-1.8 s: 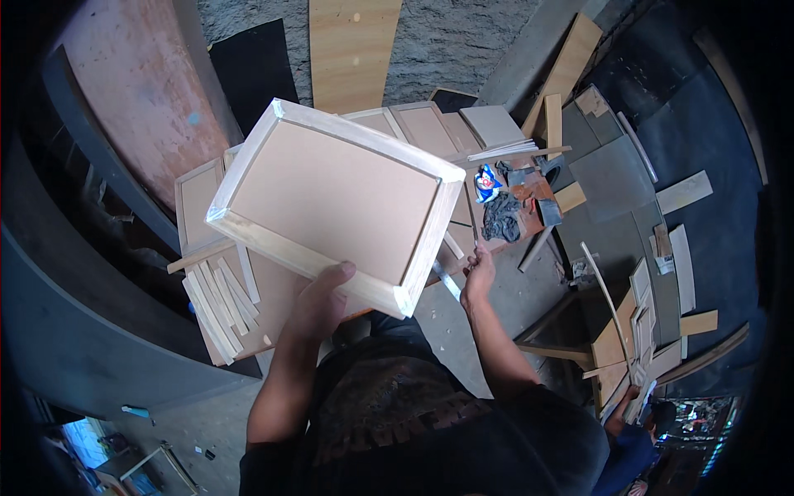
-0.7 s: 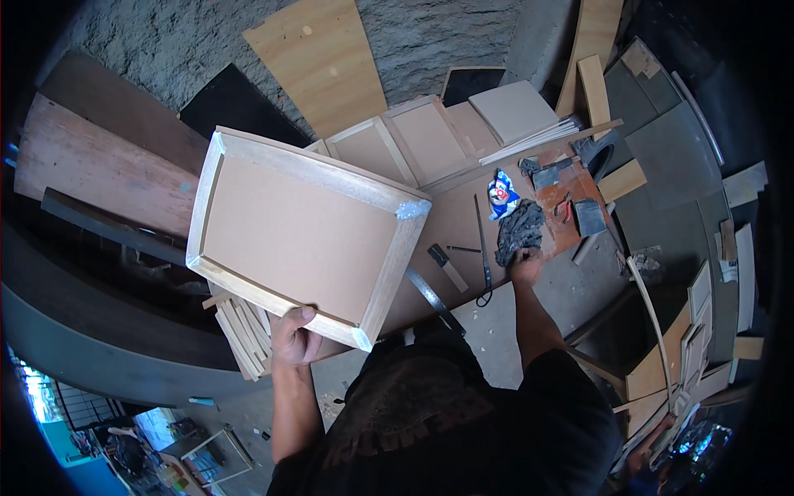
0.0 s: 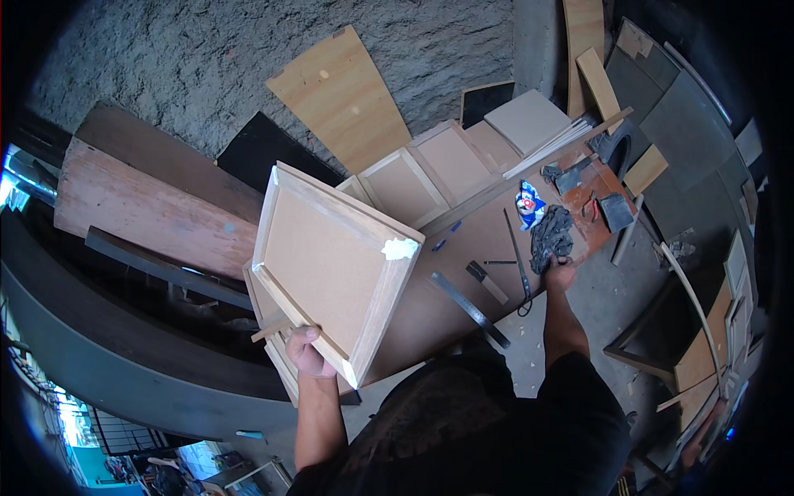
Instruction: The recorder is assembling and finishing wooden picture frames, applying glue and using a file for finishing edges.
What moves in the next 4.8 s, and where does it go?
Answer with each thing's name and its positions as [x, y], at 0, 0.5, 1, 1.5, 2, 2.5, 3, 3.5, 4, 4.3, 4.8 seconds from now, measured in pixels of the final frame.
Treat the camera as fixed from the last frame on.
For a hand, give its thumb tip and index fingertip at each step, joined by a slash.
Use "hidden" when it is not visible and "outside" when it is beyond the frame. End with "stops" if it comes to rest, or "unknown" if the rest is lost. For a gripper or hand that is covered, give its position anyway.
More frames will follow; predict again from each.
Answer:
wooden picture frame with taped corners: [330, 267] [325, 258] [283, 239] [278, 242] [264, 264] [260, 278] [258, 275] [262, 265] [270, 247] [279, 244] [238, 257]
long flat steel blade: [471, 310] [471, 310] [471, 310] [459, 301] [457, 303] [456, 304] [470, 310] [463, 306] [460, 308] [456, 313] [445, 288]
left hand: [309, 335]/[319, 292] [307, 312]/[318, 276] [301, 261]/[311, 253] [295, 264]/[308, 255] [282, 280]/[299, 272] [284, 294]/[296, 281] [285, 293]/[304, 284] [296, 284]/[307, 278] [324, 276]/[329, 274] [337, 271]/[348, 263] [288, 270]/[299, 256]
right hand: [550, 255]/[561, 260] [547, 255]/[564, 255] [549, 251]/[579, 250] [461, 292]/[473, 260] [461, 301]/[465, 268] [464, 299]/[465, 266] [465, 304]/[470, 271] [459, 306]/[467, 269] [457, 301]/[460, 269] [454, 304]/[452, 273] [452, 269]/[460, 238]

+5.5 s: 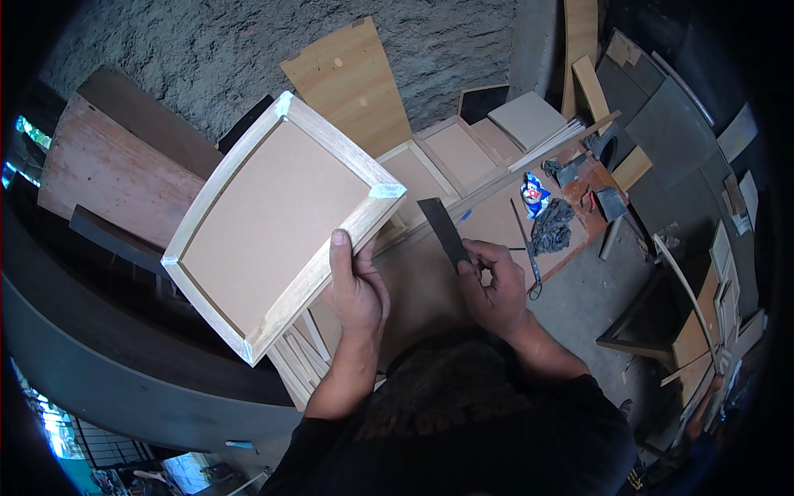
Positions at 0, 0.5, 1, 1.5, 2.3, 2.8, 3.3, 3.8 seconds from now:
long flat steel blade: [462, 260] [454, 259] [452, 255] [465, 243] [450, 251] stops
right hand: [462, 265]/[467, 241] [458, 268]/[459, 244] [458, 262]/[457, 239] [468, 255]/[471, 233] [453, 265]/[454, 248] stops

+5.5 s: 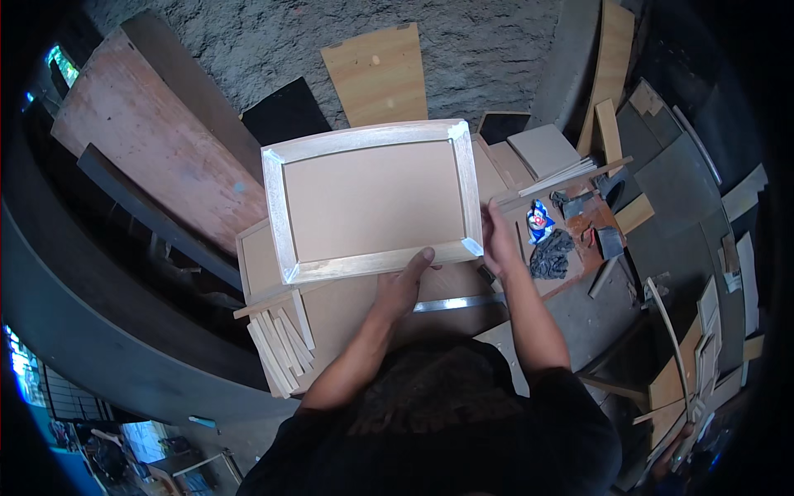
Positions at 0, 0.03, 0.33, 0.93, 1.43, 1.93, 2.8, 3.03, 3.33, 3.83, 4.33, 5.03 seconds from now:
wooden picture frame with taped corners: [373, 200] [374, 200] [377, 207] [404, 230] [396, 245] [392, 233] [379, 252] [367, 262] [356, 262] [351, 232] [358, 221] [358, 221]
left hand: [430, 249]/[434, 247] [431, 250]/[435, 247] [428, 255]/[426, 244] [343, 327]/[389, 288] [337, 269]/[338, 254] [338, 254]/[337, 242] [328, 274]/[327, 262] [320, 284]/[319, 273] [310, 281]/[309, 271] [310, 251]/[311, 243] [318, 239]/[320, 238] [319, 239]/[316, 237]
right hand: [483, 208]/[465, 209] [488, 194]/[466, 195] [471, 207]/[458, 190] [479, 230]/[465, 213] [458, 236]/[448, 224] [448, 223]/[440, 214] [434, 240]/[431, 228] [423, 251]/[420, 239] [409, 247]/[410, 238] [395, 218]/[398, 212] [400, 208]/[404, 205] [398, 204]/[404, 202]

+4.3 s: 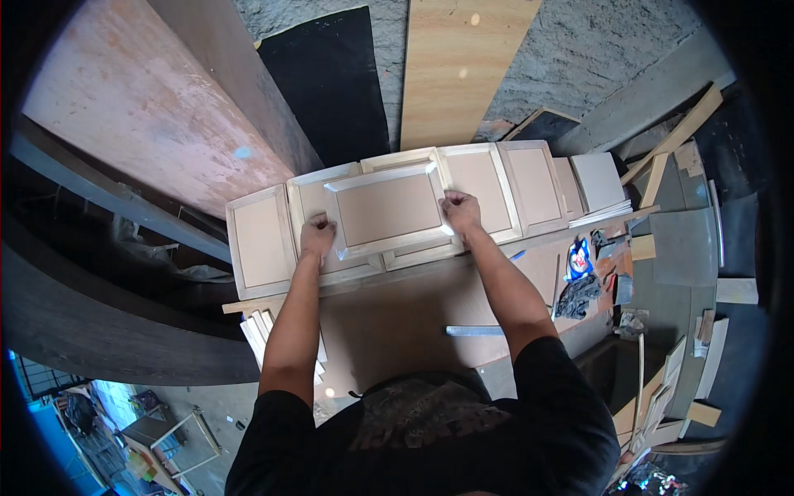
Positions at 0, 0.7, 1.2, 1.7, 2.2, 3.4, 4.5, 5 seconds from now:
wooden picture frame with taped corners: [388, 208] [389, 209] [385, 210] [373, 213] [372, 215] [405, 208] stops
left hand: [334, 223]/[335, 220] [334, 221]/[329, 216] [329, 224]/[325, 218] [316, 231]/[312, 224] [316, 232]/[312, 227] [348, 224]/[345, 219] [337, 282]/[330, 274] [352, 336]/[343, 325]
right hand: [440, 201]/[443, 198] [442, 201]/[447, 197] [438, 202]/[442, 198] [425, 204]/[430, 201] [427, 207]/[430, 202] [458, 205]/[458, 199] [497, 243]/[493, 245] [448, 326]/[460, 325]

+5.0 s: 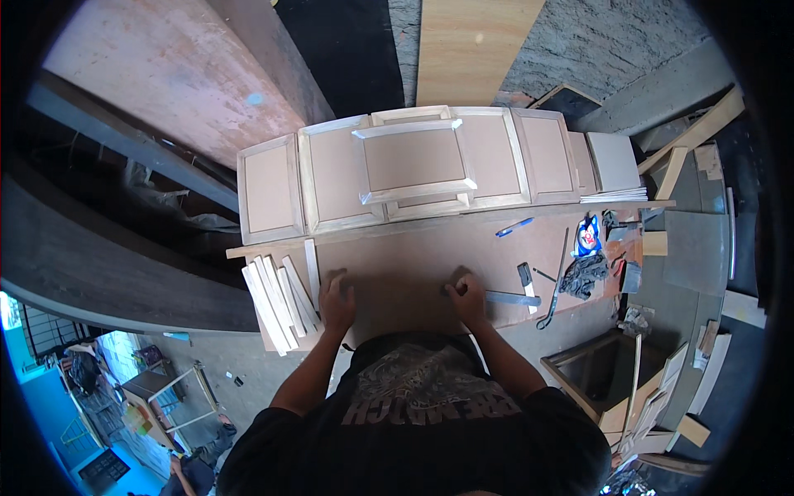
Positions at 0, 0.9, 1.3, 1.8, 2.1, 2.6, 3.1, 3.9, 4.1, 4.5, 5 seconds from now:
wooden picture frame with taped corners: [414, 160] [412, 158] [415, 166] [422, 184] [423, 188] [430, 190] [440, 193] stops
long flat steel blade: [502, 298] [479, 277] [487, 284] [472, 289] [460, 296] [469, 310] [464, 308] [453, 289] [459, 291] [471, 297] [473, 305]
left hand: [351, 287]/[343, 275] [356, 165]/[352, 166] [367, 176]/[365, 179] [381, 203]/[381, 203] [389, 214]/[388, 214] [400, 222]/[400, 221] [418, 229]/[415, 224] [433, 239]/[430, 234] [432, 239]/[430, 232] stops
right hand: [449, 287]/[461, 288] [465, 267]/[465, 261] [475, 276]/[476, 271] [462, 276]/[461, 270] [445, 275]/[447, 264] [455, 280]/[455, 271] [449, 287]/[455, 275] [443, 285]/[452, 271] [448, 287]/[459, 273] [459, 284]/[472, 274] [461, 292]/[473, 279]

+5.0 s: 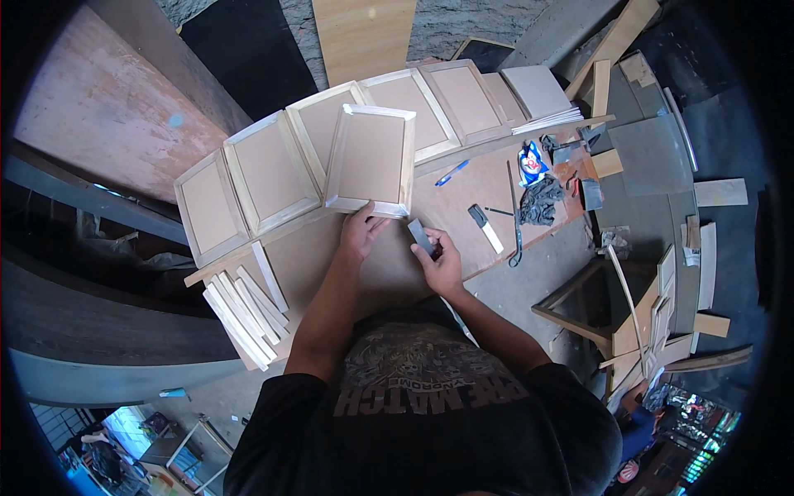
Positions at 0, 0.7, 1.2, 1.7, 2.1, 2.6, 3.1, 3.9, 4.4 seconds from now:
left hand: [371, 202]/[373, 199] [378, 203]/[380, 200] [384, 203]/[389, 205] stops
right hand: [416, 247]/[424, 232] [412, 241]/[417, 229] [426, 221]/[428, 224] [450, 202]/[450, 210] [427, 220]/[430, 225] stops

